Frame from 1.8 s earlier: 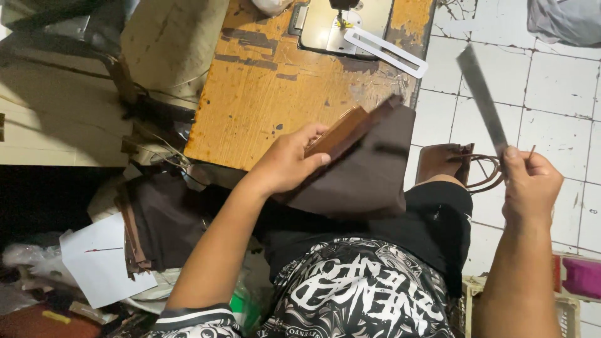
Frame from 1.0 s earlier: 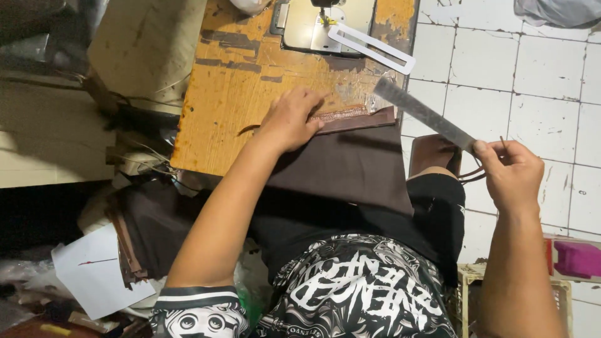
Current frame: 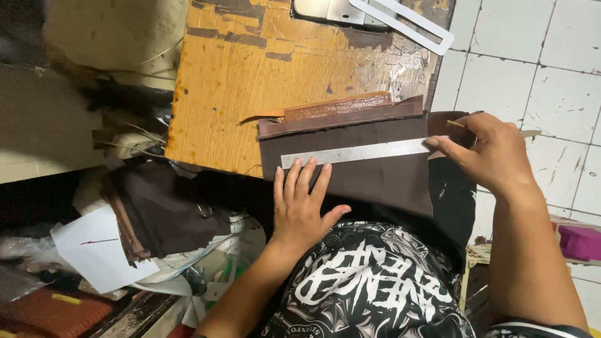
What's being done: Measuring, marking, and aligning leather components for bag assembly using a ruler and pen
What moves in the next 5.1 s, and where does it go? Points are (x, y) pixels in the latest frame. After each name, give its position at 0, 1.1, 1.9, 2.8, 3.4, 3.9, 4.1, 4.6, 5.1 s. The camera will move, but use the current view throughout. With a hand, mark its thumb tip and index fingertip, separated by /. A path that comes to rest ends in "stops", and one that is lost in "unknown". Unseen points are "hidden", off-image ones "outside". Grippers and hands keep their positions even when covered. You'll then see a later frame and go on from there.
steel ruler: (371, 151) (367, 150) (367, 150) (362, 153) (363, 154) (354, 154) (360, 154) (378, 155) (384, 159)
thin gold pen refill: (457, 124) (453, 127) (452, 128) (392, 133) (306, 151) (371, 142) (384, 143) hidden hidden
left hand: (351, 206)/(328, 167) (349, 206)/(322, 166) (350, 205)/(322, 166) (354, 215)/(322, 163) (345, 225)/(327, 167) (344, 223)/(331, 159) (344, 221)/(329, 159) (346, 218)/(331, 159) (343, 209)/(310, 171)
right hand: (431, 143)/(452, 133) (427, 144)/(446, 139) (426, 143)/(448, 142) (373, 136)/(364, 139) (288, 155)/(286, 151) (353, 149)/(353, 144) (366, 146)/(366, 142) (425, 135)/(417, 118) (433, 149)/(449, 143)

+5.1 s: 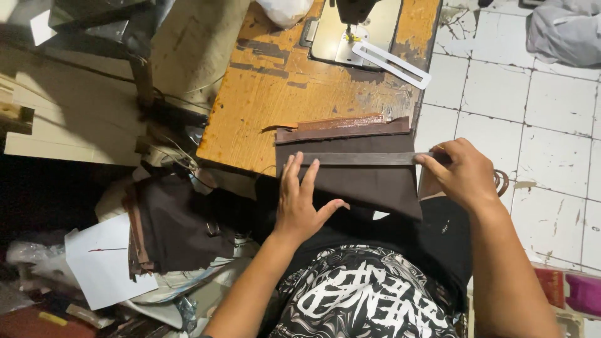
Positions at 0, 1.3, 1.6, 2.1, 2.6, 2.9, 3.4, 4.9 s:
steel ruler: (377, 159) (338, 72) stops
thin gold pen refill: hidden hidden (370, 179) (356, 149) (328, 146) (365, 117) (396, 51) hidden
left hand: (343, 202)/(316, 163) (326, 218)/(313, 193) (376, 180)/(377, 173) (342, 145)/(343, 142) (310, 144)/(311, 141) (280, 139)/(281, 138) (272, 149)/(276, 147) (280, 141)/(274, 130)
right hand: (419, 158)/(433, 156) (407, 155)/(390, 128) (380, 187)/(376, 185) (374, 157)/(369, 152) (351, 151)/(347, 147) (363, 121)/(362, 114) (401, 78)/(406, 72) outside

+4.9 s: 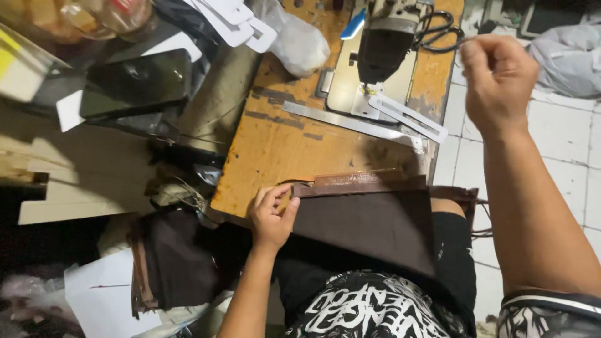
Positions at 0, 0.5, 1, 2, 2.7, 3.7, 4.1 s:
dark brown fabric panel with leather trim: (362, 223) (366, 218) (354, 194) stops
white slotted rectangular template: (408, 117) (408, 117) (408, 117) (445, 108) (360, 208) stops
left hand: (295, 199)/(290, 187) (323, 199)/(319, 174) (299, 184)/(287, 166) (345, 212)/(328, 166) (334, 224)/(317, 194) (317, 201)/(303, 165) (292, 187)/(294, 165)
right hand: (469, 43)/(466, 51) (427, 202)/(443, 200) (418, 211)/(430, 196) (470, 139)/(479, 139) (399, 206)/(403, 194) (393, 166)/(395, 141) (395, 165)/(398, 140)

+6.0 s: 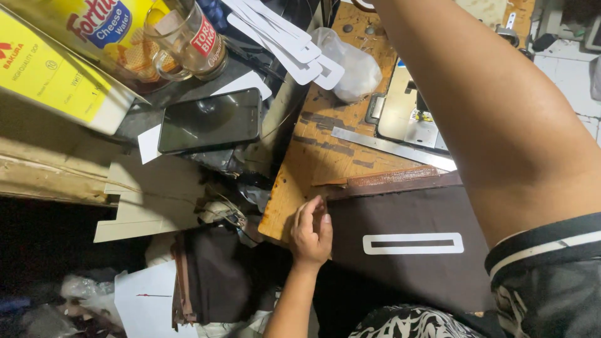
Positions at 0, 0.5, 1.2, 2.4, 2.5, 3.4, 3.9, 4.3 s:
round translucent jar lid: hidden hidden (493, 128) (511, 100) stops
left hand: (324, 215)/(319, 197) (334, 217)/(323, 195) (466, 162)/(455, 104) (483, 160)/(470, 118) (486, 159)/(471, 119) (489, 167)/(463, 123) (446, 292)/(449, 275) (439, 302)/(426, 293)

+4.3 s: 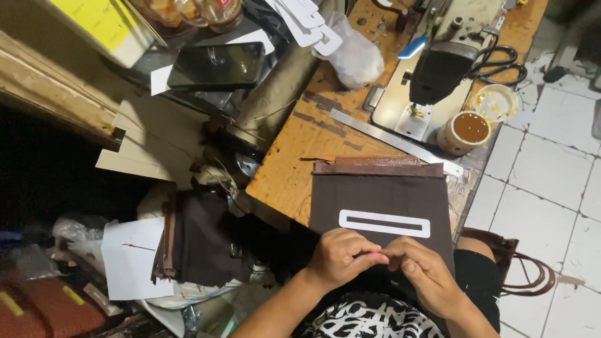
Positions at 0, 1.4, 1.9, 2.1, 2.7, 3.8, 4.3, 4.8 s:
left hand: (388, 261)/(378, 253) (330, 215)/(330, 218) (350, 230)/(350, 212) (352, 230)/(351, 210) (355, 229)/(350, 210) (350, 223)/(351, 208) (348, 224)/(351, 208) (344, 228)/(344, 193)
right hand: (405, 262)/(380, 259) (461, 226)/(473, 240) (424, 231)/(457, 193) (448, 194)/(492, 155) (453, 156)/(487, 125) (417, 237)/(433, 208) (389, 237)/(404, 209) (353, 238)/(350, 212)

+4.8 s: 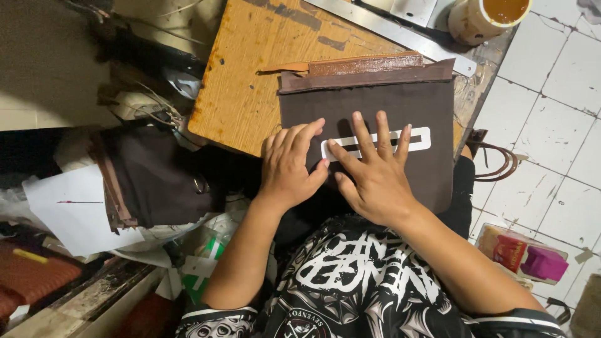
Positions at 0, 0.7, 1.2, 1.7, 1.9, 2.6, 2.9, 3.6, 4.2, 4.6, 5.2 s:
white slotted rectangular template: (376, 144) (380, 143) (386, 144) stops
right hand: (338, 176)/(332, 144) (338, 181)/(330, 157) (479, 50)/(525, 4) (474, 68)/(516, 21) (480, 76)/(507, 62) (416, 167)/(428, 135) (378, 191)/(400, 146) (322, 196)/(336, 154) (447, 91)/(517, 41) (468, 47)/(517, 3) (466, 92)/(487, 79)

